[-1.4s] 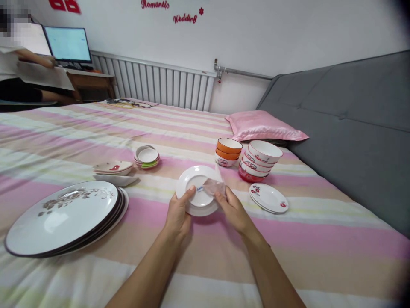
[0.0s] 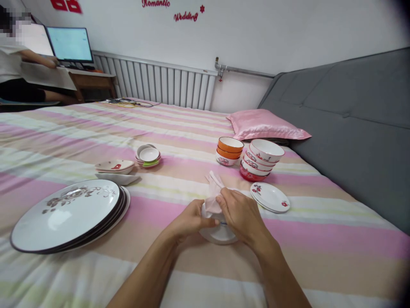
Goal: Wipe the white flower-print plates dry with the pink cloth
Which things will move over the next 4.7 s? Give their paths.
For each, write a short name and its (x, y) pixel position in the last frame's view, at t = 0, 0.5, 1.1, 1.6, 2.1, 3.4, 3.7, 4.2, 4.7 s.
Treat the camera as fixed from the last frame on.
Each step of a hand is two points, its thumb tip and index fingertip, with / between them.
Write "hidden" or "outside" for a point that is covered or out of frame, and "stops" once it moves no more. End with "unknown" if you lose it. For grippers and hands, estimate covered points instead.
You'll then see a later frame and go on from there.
small white plate with red flowers: (220, 226) (213, 209) (197, 190) (195, 186) (219, 204) (194, 191) (201, 188) (215, 208) (210, 204)
pink cloth: (214, 193) (219, 188) (210, 191) (210, 197) (236, 185) (211, 208) (220, 203) (230, 189) (238, 196)
left hand: (224, 224)/(225, 215) (212, 199)/(211, 191) (187, 183)/(188, 179) (186, 183)/(189, 178) (204, 190)/(209, 192) (184, 181)/(186, 177) (186, 181)/(191, 178) (212, 198)/(212, 193) (207, 194)/(207, 189)
right hand: (220, 196)/(223, 204) (228, 186)/(231, 199) (213, 189)/(206, 188) (207, 193)/(202, 185) (236, 182)/(228, 177) (207, 196)/(200, 188) (219, 188)/(211, 182) (228, 190)/(222, 191) (231, 190)/(232, 181)

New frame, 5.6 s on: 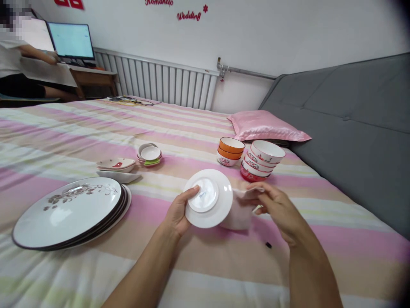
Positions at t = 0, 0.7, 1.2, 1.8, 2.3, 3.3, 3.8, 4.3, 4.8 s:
small white plate with red flowers: (208, 198) (201, 193) (212, 205) (208, 201) (202, 196) (197, 193) (192, 188) (194, 180) (203, 176)
pink cloth: (240, 208) (234, 180) (230, 189) (226, 182) (226, 182) (217, 184) (216, 183) (216, 186) (222, 188)
left hand: (200, 188)/(203, 185) (197, 185)/(197, 181) (212, 196)/(211, 192) (208, 192)/(207, 187) (202, 188)/(199, 182) (195, 185)/(194, 181) (178, 181)/(185, 178) (179, 181)/(188, 174) (195, 183)/(204, 178)
right hand: (252, 189)/(247, 188) (255, 189)/(247, 190) (237, 192)/(232, 183) (227, 186)/(234, 187) (222, 188)/(226, 189) (223, 192)/(215, 179) (210, 200)/(204, 182) (206, 204)/(196, 187) (201, 206)/(193, 186)

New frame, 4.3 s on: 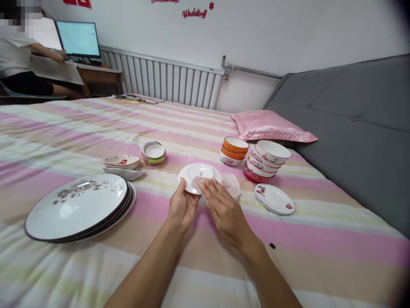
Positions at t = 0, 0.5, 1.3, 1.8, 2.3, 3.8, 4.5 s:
small white plate with red flowers: (199, 178) (208, 175) (209, 189) (213, 194) (196, 187) (213, 198) (216, 201)
pink cloth: (221, 185) (227, 187) (223, 186) (219, 207) hidden (216, 192) (213, 201)
left hand: (184, 178)/(193, 172) (200, 181)/(209, 177) (214, 189)/(212, 202) (216, 191)/(214, 204) (187, 176)/(194, 182) (200, 181)/(213, 192) (202, 182)/(216, 194)
right hand: (210, 202)/(201, 186) (206, 204)/(199, 184) (213, 198)/(206, 179) (227, 192)/(222, 174) unknown

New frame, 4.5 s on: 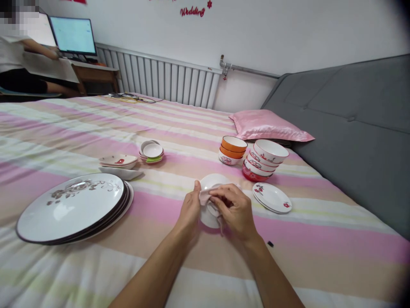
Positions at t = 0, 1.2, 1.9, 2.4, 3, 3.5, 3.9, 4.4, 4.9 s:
small white plate with red flowers: (215, 200) (214, 200) (200, 187) (221, 193) (211, 195) (204, 193) (205, 200) stops
pink cloth: (211, 200) (214, 196) (225, 209) (235, 205) (235, 191) (237, 198) (226, 195) (210, 188) (238, 190)
left hand: (200, 181)/(214, 194) (201, 183)/(214, 195) (202, 181)/(198, 179) (210, 196)/(223, 197) (195, 181)/(206, 178) (186, 180)/(197, 176) (193, 184)/(203, 180) (193, 183)/(200, 182) (194, 185)/(203, 183)
right hand: (215, 196)/(210, 193) (216, 193)/(212, 195) (228, 187)/(228, 189) (244, 181)/(241, 181) (229, 187)/(231, 183) (251, 179)/(245, 176) (241, 182)/(236, 171) (213, 208)/(211, 201) (255, 180)/(252, 178)

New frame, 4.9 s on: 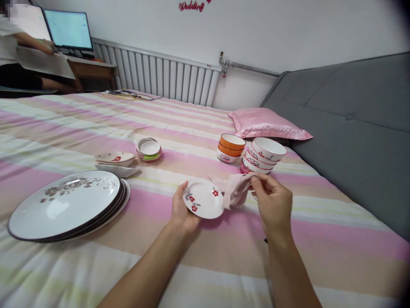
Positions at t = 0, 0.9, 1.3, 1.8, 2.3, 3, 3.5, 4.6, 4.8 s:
small white plate with red flowers: (204, 198) (199, 198) (198, 199) (199, 199) (200, 194) (196, 195) (198, 196) (199, 197) (202, 198)
pink cloth: (235, 188) (231, 178) (230, 181) (233, 185) (238, 187) (207, 188) (205, 191) (201, 196) (205, 197)
left hand: (191, 183)/(200, 181) (186, 184)/(192, 181) (186, 184)/(192, 182) (186, 184)/(192, 182) (185, 182)/(193, 179) (185, 182)/(191, 191) (186, 180)/(196, 183) (185, 182)/(197, 182) unknown
right hand: (252, 178)/(249, 176) (237, 184)/(236, 188) (239, 189)/(243, 196) (222, 212)/(224, 204) (257, 174)/(254, 169) (193, 212)/(186, 211) (201, 203)/(193, 208) (191, 218)/(183, 194) (191, 217)/(184, 191)

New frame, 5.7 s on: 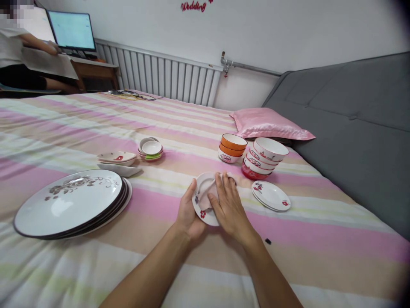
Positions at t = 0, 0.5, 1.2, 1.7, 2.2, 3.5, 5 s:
small white plate with red flowers: (212, 199) (197, 188) (191, 182) (191, 184) (207, 195) (218, 191) (224, 194)
pink cloth: (212, 192) (208, 190) (199, 194) (205, 193) (211, 190) (232, 190) (237, 189)
left hand: (199, 180)/(217, 178) (178, 175)/(199, 170) (173, 177)/(198, 176) (173, 175)/(192, 166) (191, 178)/(209, 175) (222, 201)/(214, 179) (201, 178)/(218, 189)
right hand: (211, 195)/(217, 174) (204, 201)/(209, 181) (187, 219)/(181, 192) (203, 202)/(202, 181) (218, 194)/(219, 173) (233, 184)/(235, 177) (235, 182)/(237, 174)

